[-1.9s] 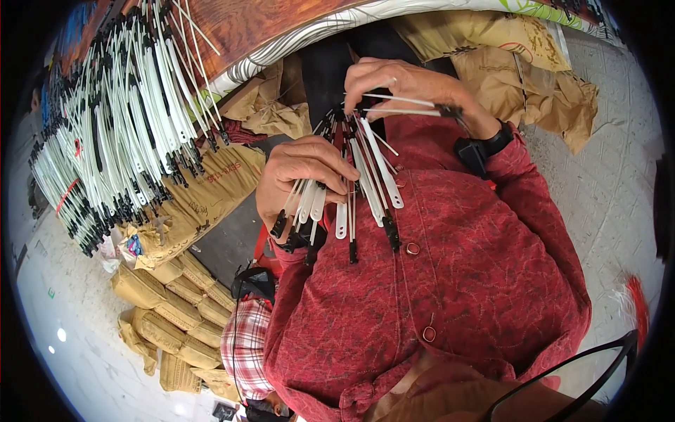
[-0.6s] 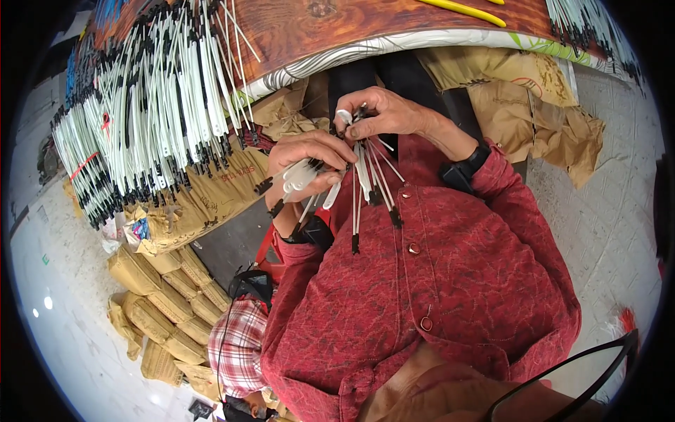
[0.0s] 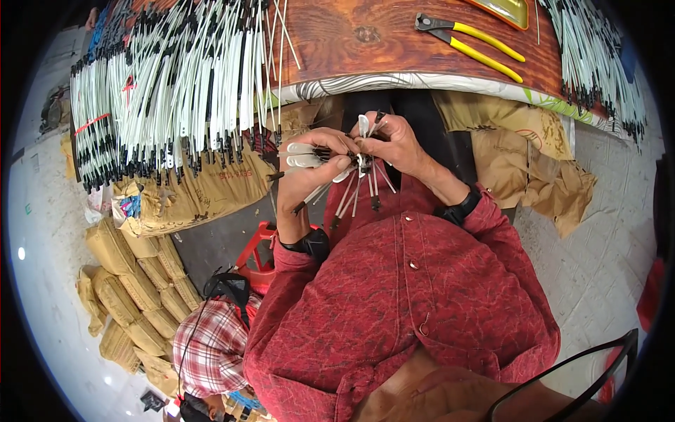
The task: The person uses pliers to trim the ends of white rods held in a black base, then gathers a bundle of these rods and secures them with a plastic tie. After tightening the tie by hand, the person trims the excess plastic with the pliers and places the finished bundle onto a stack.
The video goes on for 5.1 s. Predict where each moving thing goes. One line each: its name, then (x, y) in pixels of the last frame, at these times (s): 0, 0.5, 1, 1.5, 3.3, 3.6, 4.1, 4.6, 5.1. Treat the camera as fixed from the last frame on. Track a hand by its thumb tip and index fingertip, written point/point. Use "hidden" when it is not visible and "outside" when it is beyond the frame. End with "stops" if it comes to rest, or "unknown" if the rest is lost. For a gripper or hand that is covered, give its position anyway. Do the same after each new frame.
bundle of white rods with black tips: (346, 165) (345, 158) (346, 158) (347, 157) (360, 162) (371, 161) (372, 164) (370, 164) (372, 155)
left hand: (349, 163)/(342, 153) (345, 155)/(339, 147) (348, 156)/(344, 149) (349, 153)/(345, 149) (359, 161)/(352, 150) (375, 161)/(367, 151) (379, 172)/(368, 156) (370, 175)/(363, 158) (354, 186)/(369, 149)
right hand: (358, 146)/(356, 142) (356, 140)/(354, 136) (356, 140)/(353, 135) (357, 140)/(355, 134) (396, 178)/(366, 141) (390, 179)/(370, 144) (380, 171)/(373, 150) (377, 171)/(375, 156) (382, 157)/(376, 148)

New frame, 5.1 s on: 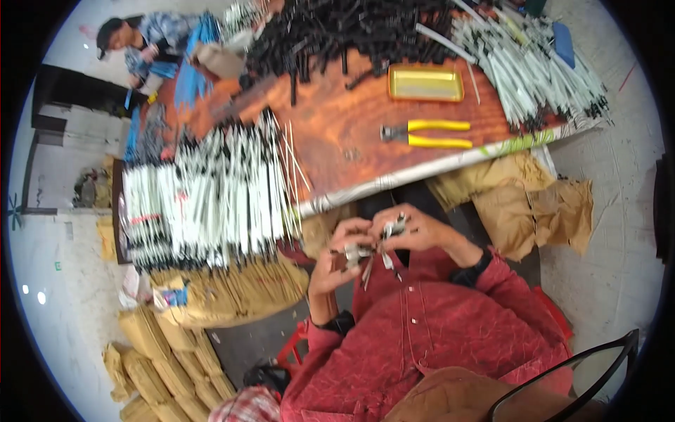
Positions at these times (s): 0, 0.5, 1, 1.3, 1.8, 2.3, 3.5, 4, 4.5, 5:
bundle of white rods with black tips: (374, 245) (392, 231) (409, 213) (400, 221) (379, 252) (376, 247) (374, 246) (370, 248) (369, 251) (372, 254)
black plastic tubular hub: (360, 79) (360, 79) (350, 80) (356, 131) (365, 237) (368, 236) (368, 242) (367, 242) (365, 248) (367, 252)
left hand: (363, 270)/(372, 241) (349, 170)/(352, 160) (340, 105)/(341, 97) (361, 194)/(363, 183) (365, 252)/(368, 231) (366, 247)/(370, 225) (363, 244)/(368, 230) (361, 244)/(366, 232) (358, 251)/(365, 236) (360, 251)/(364, 240)
right hand: (384, 245)/(378, 239) (395, 239)/(390, 235) (410, 221)/(407, 217) (401, 229)/(398, 224) (387, 256)/(381, 251) (381, 252)/(378, 242) (378, 248)/(379, 238) (376, 250)/(378, 239) stops

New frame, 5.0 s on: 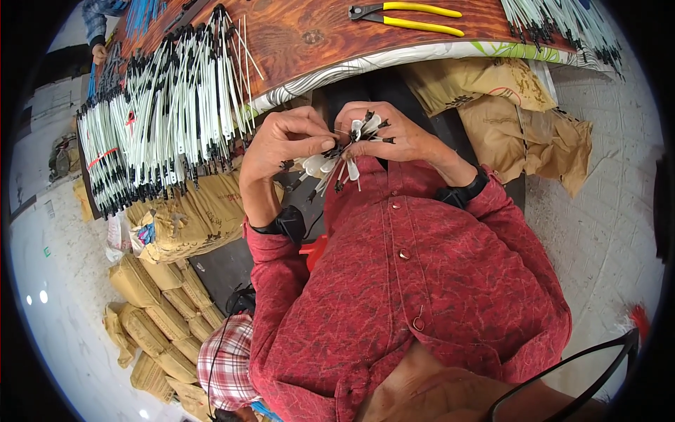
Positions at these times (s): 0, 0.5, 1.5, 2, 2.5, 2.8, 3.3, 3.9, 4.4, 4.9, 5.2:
bundle of white rods with black tips: (342, 153) (343, 153) (345, 145) (342, 152) (340, 152) (339, 151) (336, 144) stops
black plastic tubular hub: (335, 150) (337, 147) (342, 140) (340, 147) (335, 146) (334, 147) (331, 140) (329, 136) (327, 130) (329, 138) (331, 135)
left hand: (328, 148)/(333, 136) (331, 145)/(333, 136) (334, 159)/(339, 132) (337, 161)/(338, 136) (331, 160)/(328, 138) (330, 160)/(328, 139) (333, 157)/(327, 133) (330, 150)/(323, 130) (328, 146)/(316, 129) (329, 150)/(317, 133) (332, 149)/(317, 135)
right hand: (349, 153)/(346, 137) (349, 159)/(347, 134) (351, 156)/(353, 133) (351, 160)/(349, 136) (355, 157)/(344, 133) (354, 155)/(342, 127) (343, 147)/(345, 127) (343, 142)/(350, 129) (344, 137)/(347, 127) stops

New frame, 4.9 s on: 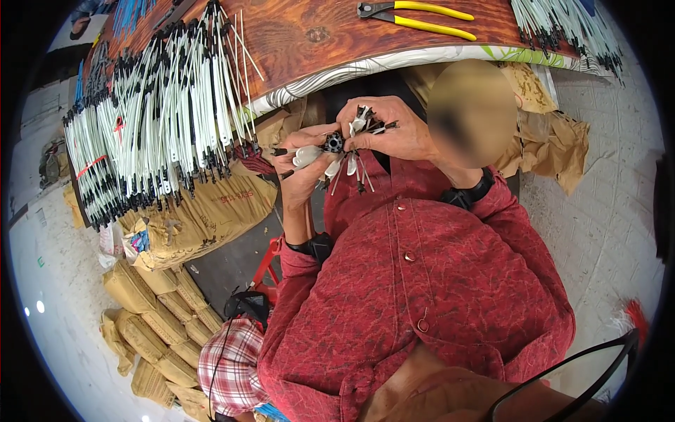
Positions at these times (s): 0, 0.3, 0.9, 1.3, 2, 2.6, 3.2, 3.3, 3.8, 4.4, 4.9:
bundle of white rods with black tips: (340, 148) (339, 145) (341, 143) (345, 143) (347, 131) (345, 127) (341, 131) (340, 132) (336, 132) (335, 161) (351, 176)
black plastic tubular hub: (333, 142) (335, 139) (339, 137) (343, 138) (346, 128) (344, 124) (338, 129) (338, 130) (331, 131) (336, 157) (351, 171)
left hand: (333, 155)/(321, 138) (337, 154)/(321, 140) (337, 150)/(322, 133) (342, 152)/(337, 130) (343, 138)/(308, 103) (324, 154)/(310, 131) (328, 161)/(322, 130) (332, 161)/(323, 129) (350, 151)/(324, 132) (340, 165)/(324, 143) (357, 185)/(346, 157)
right hand: (354, 140)/(353, 132) (354, 142)/(352, 129) (356, 140)/(352, 127) (357, 141)/(349, 125) (354, 141)/(351, 120) (351, 136)/(353, 117) (347, 148)/(350, 116) (347, 147)/(351, 117) (346, 141)/(343, 121) (376, 174)/(358, 150) (371, 160)/(366, 154)

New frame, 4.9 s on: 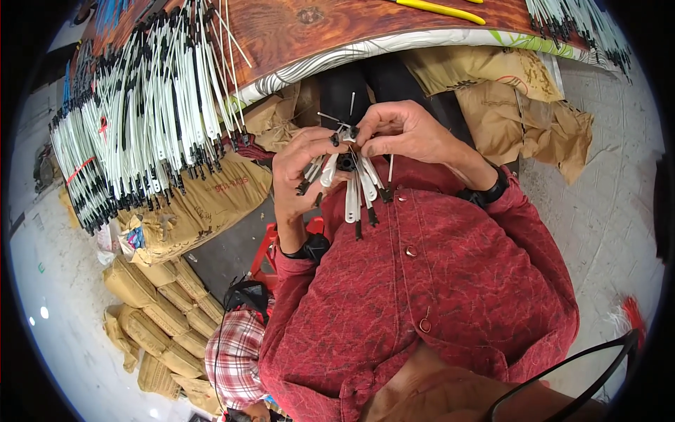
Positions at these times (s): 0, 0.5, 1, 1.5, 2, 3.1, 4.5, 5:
bundle of white rods with black tips: (346, 167) (344, 160) (342, 154) (340, 141) (338, 132) (329, 135) (338, 131) (345, 127)
black plastic tubular hub: (346, 161) (343, 153) (340, 148) (340, 133) (340, 124) (331, 131) (334, 126) (343, 120)
left hand: (352, 177)/(341, 147) (348, 167)/(338, 139) (346, 164)/(332, 129) (347, 146)/(319, 109) (338, 139)/(310, 126) (314, 146)/(313, 131) (350, 129)/(341, 113) (359, 126)/(347, 108)
right hand: (367, 150)/(362, 143) (359, 146)/(350, 134) (359, 143)/(350, 133) (357, 137)/(343, 121) (353, 132)/(334, 116) (345, 139)/(331, 119) (361, 128)/(352, 119) (374, 115)/(363, 108)

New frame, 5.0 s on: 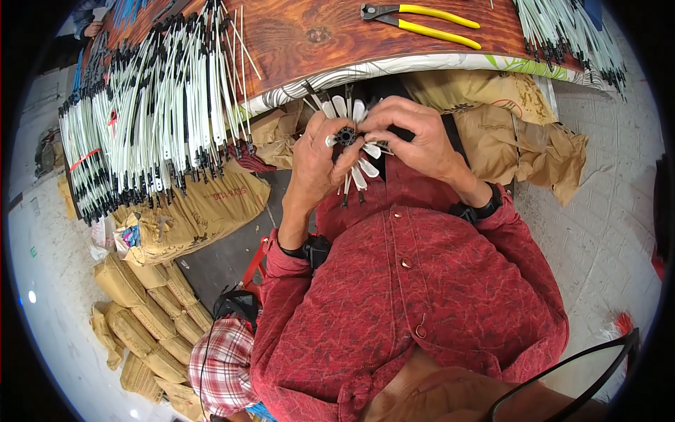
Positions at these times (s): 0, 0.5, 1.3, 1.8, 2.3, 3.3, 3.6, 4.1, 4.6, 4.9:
bundle of white rods with black tips: (348, 142) (354, 145) (355, 150) (357, 157) (339, 146) (349, 153) (348, 154) (344, 157) (359, 157) (353, 149)
black plastic tubular hub: (346, 136) (352, 140) (351, 146) (350, 154) (335, 142) (345, 149) (344, 149) (341, 153) (359, 153) (349, 144)
yellow-handled pliers: (416, 19) (416, 19) (416, 19) (416, 19) (428, 109) (400, 147) (389, 149) (386, 150) (417, 171) (410, 151)
left hand: (361, 143)/(351, 125) (367, 144)/(356, 126) (365, 151)/(358, 136) (366, 158)/(359, 145) (355, 147)/(346, 135) (360, 157)/(353, 136) (358, 160)/(356, 134) (352, 163)/(352, 139) (365, 167)/(371, 143) (359, 156)/(361, 133)
right hand: (375, 133)/(366, 125) (370, 141)/(371, 127) (374, 131)/(374, 152) (432, 46)/(438, 35) (439, 135)/(441, 134) (416, 164)/(403, 148) (393, 167)/(397, 157) (389, 165)/(399, 156) (426, 178)/(436, 187) (424, 171)/(422, 147)

